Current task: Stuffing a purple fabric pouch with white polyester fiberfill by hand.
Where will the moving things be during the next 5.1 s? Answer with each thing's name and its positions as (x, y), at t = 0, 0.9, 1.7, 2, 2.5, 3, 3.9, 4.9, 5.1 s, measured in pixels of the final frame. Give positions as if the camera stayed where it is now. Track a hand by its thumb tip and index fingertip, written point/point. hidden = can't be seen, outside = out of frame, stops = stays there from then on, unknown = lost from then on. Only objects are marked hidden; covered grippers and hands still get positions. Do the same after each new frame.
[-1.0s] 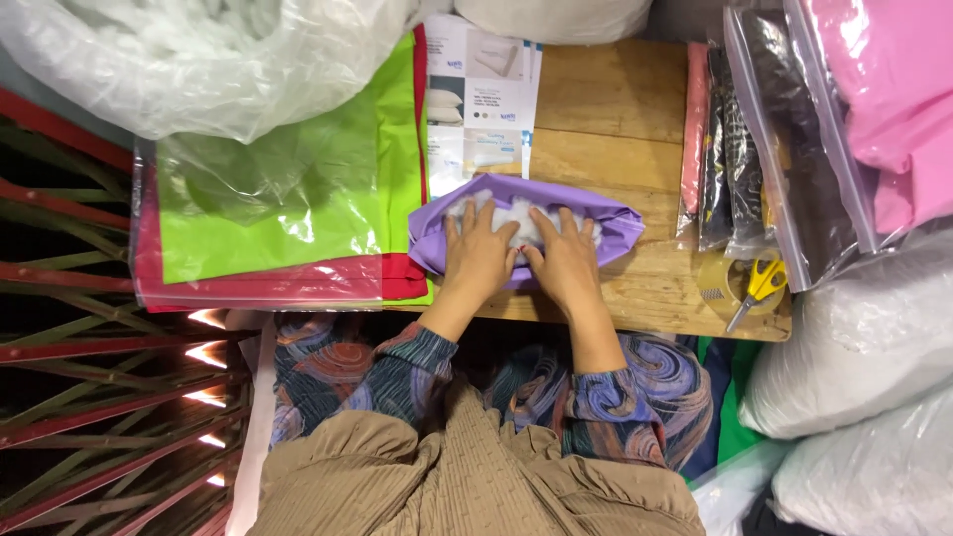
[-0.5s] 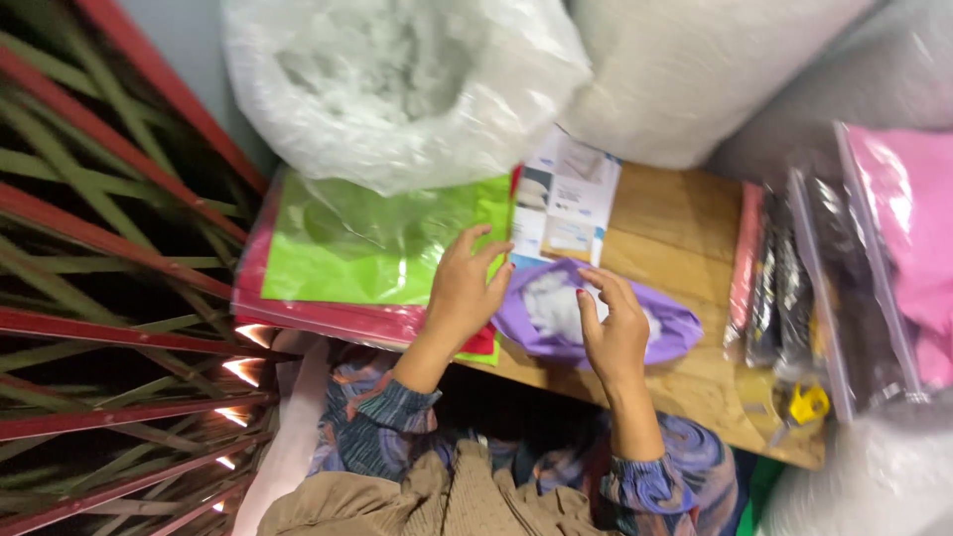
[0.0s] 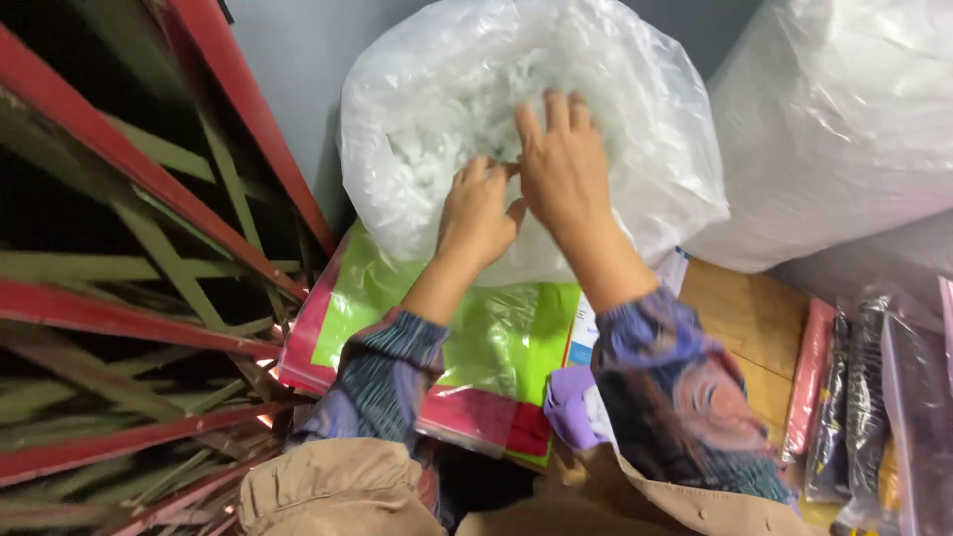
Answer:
clump of white fiberfill: hidden (586, 343) (673, 497) (664, 467) (677, 463) (657, 452) (674, 473) (662, 451) (662, 460)
left hand: (516, 204)/(517, 169) (545, 284)/(571, 265) (661, 457)/(656, 434) (640, 441)/(638, 427) (678, 460)/(657, 441) (644, 438)/(623, 411) (642, 477)/(656, 451) (645, 441)/(636, 420) (632, 434)/(624, 418)
right hand: (531, 152)/(523, 105) (595, 347)/(600, 331) (676, 514)/(681, 454) (700, 494)/(720, 437) (709, 461)/(731, 435) (715, 460)/(734, 443) (719, 463)/(716, 461) (679, 480)/(685, 465) (706, 480)/(706, 472)

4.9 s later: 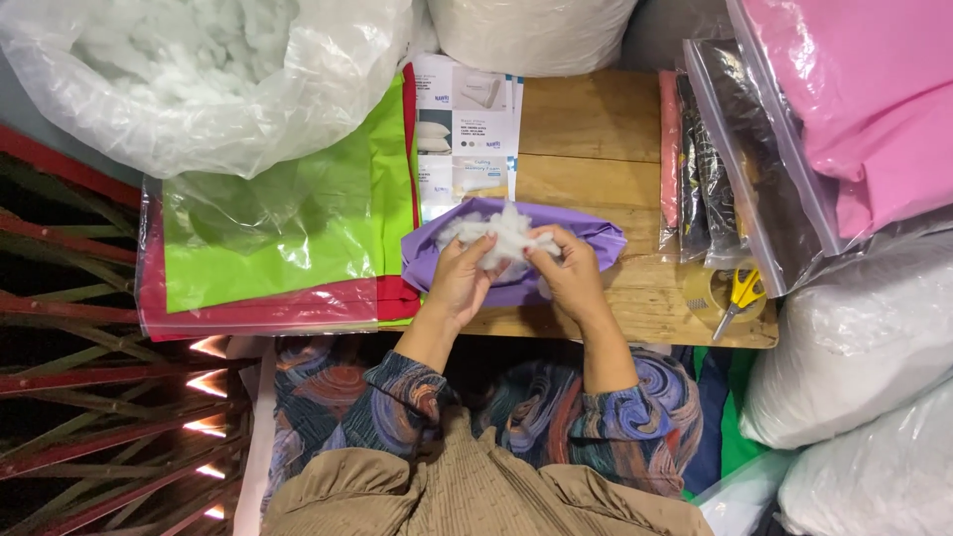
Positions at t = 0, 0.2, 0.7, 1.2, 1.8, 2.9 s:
clump of white fiberfill: (509, 240) (510, 247) (504, 250) (507, 247) (507, 248) (528, 251)
left hand: (493, 238)/(487, 225) (476, 235)/(472, 227) (505, 249)/(499, 236) (465, 237)/(458, 221) (492, 247)/(493, 227) (491, 252)/(510, 226)
right hand: (527, 256)/(527, 241) (549, 246)/(546, 238) (511, 269)/(519, 246) (564, 253)/(561, 238) (529, 274)/(528, 216) (564, 250)/(559, 231)

